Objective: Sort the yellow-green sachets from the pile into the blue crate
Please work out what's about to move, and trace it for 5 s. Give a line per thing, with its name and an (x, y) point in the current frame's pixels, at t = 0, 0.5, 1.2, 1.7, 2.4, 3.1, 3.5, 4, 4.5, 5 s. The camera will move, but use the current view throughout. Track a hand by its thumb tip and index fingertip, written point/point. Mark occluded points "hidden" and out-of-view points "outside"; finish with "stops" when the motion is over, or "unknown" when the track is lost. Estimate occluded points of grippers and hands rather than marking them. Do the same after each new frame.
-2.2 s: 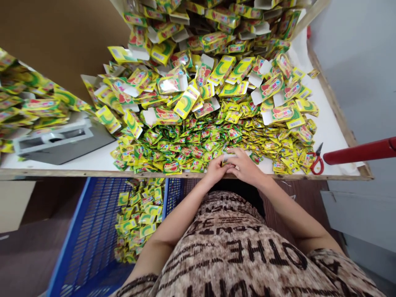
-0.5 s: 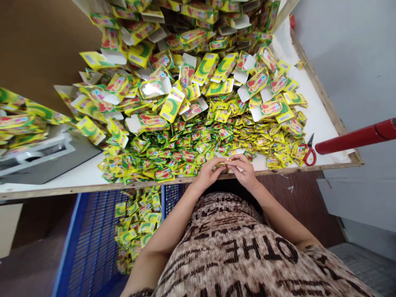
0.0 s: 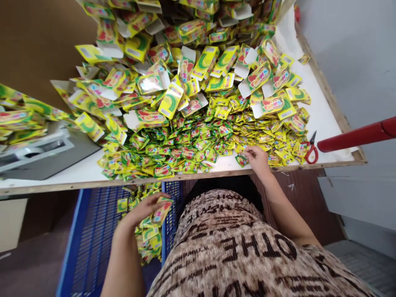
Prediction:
yellow-green carton: (147, 118) (147, 118) (147, 118) (147, 118) (147, 118) (138, 114) (230, 159) (229, 162) (230, 162) (232, 160)
small bunch of yellow-green sachets: (242, 158) (244, 158) (249, 156) (238, 154) (235, 159) (238, 164) (248, 149) (230, 158) (230, 156) hidden
left hand: (168, 204)/(170, 200) (206, 179)/(208, 179) (239, 159)/(237, 159) (238, 156)/(235, 153) (234, 164)/(234, 155) (133, 115)/(113, 108) (228, 159)/(224, 147) (233, 164)/(230, 148) (236, 164)/(236, 155) (237, 165)/(237, 158)
right hand: (243, 155)/(241, 153) (244, 163)/(239, 158) (247, 154)/(251, 154) (236, 153)/(238, 152) (237, 156)/(236, 156) (237, 164)/(237, 165) (246, 153)/(244, 148) (237, 160)/(227, 158) (233, 159)/(228, 156) (234, 160)/(231, 162)

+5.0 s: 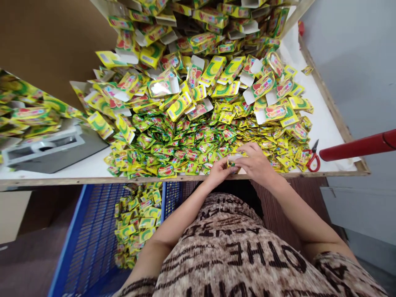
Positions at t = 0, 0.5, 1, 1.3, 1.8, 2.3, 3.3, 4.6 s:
yellow-green carton: (234, 163) (234, 164) (233, 164) (233, 163) (236, 167) (182, 200) hidden hidden
yellow-green carton: (179, 106) (179, 106) (179, 106) (179, 106) (179, 106) (179, 106) (179, 106) (202, 151)
small bunch of yellow-green sachets: hidden hidden hidden hidden hidden (240, 152) (226, 162) (221, 166)
left hand: (239, 169)/(239, 161) (236, 169)/(239, 163) (233, 160)/(232, 155) (232, 156)/(232, 151) (233, 168)/(237, 162) (186, 195)/(192, 187) (220, 158)/(224, 159) (204, 153)/(201, 146)
right hand: (236, 163)/(234, 165) (239, 165)/(242, 164) (237, 159)/(235, 157) (236, 158)/(234, 154) (241, 166)/(237, 162) (238, 153)/(238, 150) (222, 163)/(228, 167) (218, 167)/(222, 167)

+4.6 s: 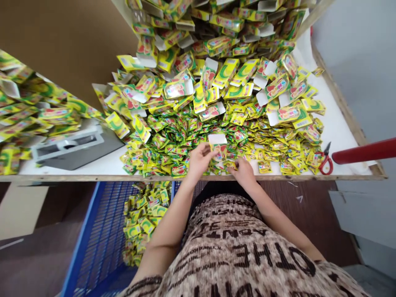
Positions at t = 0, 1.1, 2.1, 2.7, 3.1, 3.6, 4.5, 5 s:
yellow-green carton: (217, 150) (238, 162) (240, 163) (239, 164) (242, 168) (240, 167) hidden hidden
small bunch of yellow-green sachets: (233, 166) (240, 157) hidden hidden hidden hidden hidden hidden
left hand: (219, 152)/(216, 145) (241, 165)/(241, 158) (238, 164)/(239, 158) (239, 161)/(239, 159) (239, 172)/(242, 169) (239, 168)/(243, 163) (209, 176)/(212, 175) (239, 157)/(237, 160)
right hand: (229, 167)/(234, 167) (243, 158)/(240, 158) (242, 163)/(240, 159) (242, 158)/(240, 158) (246, 170)/(240, 169) (245, 165)/(241, 164) (227, 160)/(232, 156) (241, 158)/(243, 154)

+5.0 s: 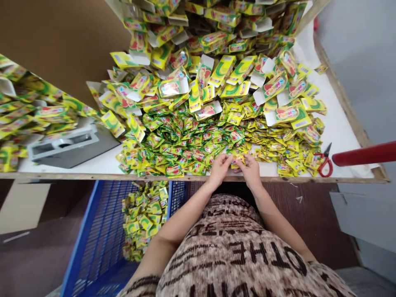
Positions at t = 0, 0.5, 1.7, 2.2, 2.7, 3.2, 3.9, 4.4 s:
yellow-green carton: hidden hidden (233, 162) (231, 163) (233, 166) (231, 165) (233, 169) (169, 212)
small bunch of yellow-green sachets: (235, 161) (244, 162) (237, 156) hidden hidden hidden hidden hidden
left hand: (234, 159)/(232, 161) (217, 133)/(219, 128) (234, 165)/(230, 152) (238, 167)/(237, 160) (230, 162)/(236, 160) (230, 158)/(229, 154) (233, 170)/(234, 166) (175, 203)/(175, 200)
right hand: (236, 160)/(238, 155) (242, 163)/(242, 162) (240, 158)/(236, 159) (237, 159)/(230, 156) (239, 164)/(238, 163) (237, 158)/(232, 155) (238, 167)/(234, 165) (244, 139)/(249, 137)

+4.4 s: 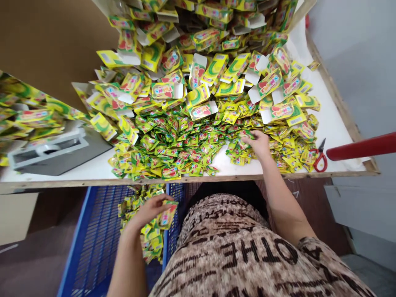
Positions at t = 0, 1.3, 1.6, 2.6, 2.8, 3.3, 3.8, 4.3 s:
yellow-green carton: (204, 111) (204, 111) (204, 111) (234, 157) (233, 160) (229, 162) stops
small bunch of yellow-green sachets: (246, 137) (232, 158) (231, 157) (238, 150) (237, 154) hidden hidden hidden
left hand: (174, 205)/(174, 202) (233, 166)/(231, 160) (231, 163)/(230, 160) (238, 161)/(232, 153) (240, 163)/(234, 156) (236, 165)/(232, 162) (231, 164)/(232, 159) (230, 155)/(230, 152)
right hand: (241, 137)/(246, 135) (230, 161)/(232, 155) (231, 160)/(233, 159) (240, 152)/(239, 153) (239, 156)/(236, 153) (230, 165)/(227, 166) (238, 162)/(236, 160) (235, 156)/(233, 153)

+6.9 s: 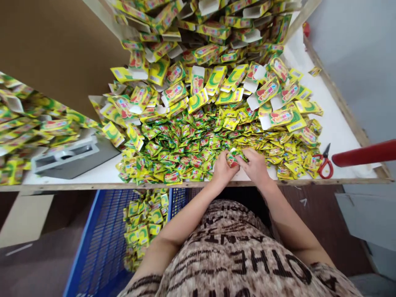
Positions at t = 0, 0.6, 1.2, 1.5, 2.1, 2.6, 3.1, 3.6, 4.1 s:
yellow-green carton: (232, 161) (226, 169) (228, 171) (229, 171) (232, 172) (180, 209) hidden hidden hidden
small bunch of yellow-green sachets: hidden hidden hidden hidden hidden (246, 155) (237, 166) stops
left hand: (238, 165)/(232, 154) (233, 173)/(231, 167) (231, 175)/(232, 164) (228, 164)/(227, 159) (231, 173)/(232, 167) (184, 204)/(187, 195) (121, 207)/(122, 204) (231, 162)/(234, 164) (236, 168)/(235, 166)
right hand: (237, 155)/(237, 156) (231, 168)/(230, 172) (233, 173)/(234, 171) (232, 162)/(229, 161) (241, 169)/(237, 163) (247, 155)/(246, 156) (239, 165)/(243, 159) (244, 166)/(245, 159) (240, 165)/(239, 161)

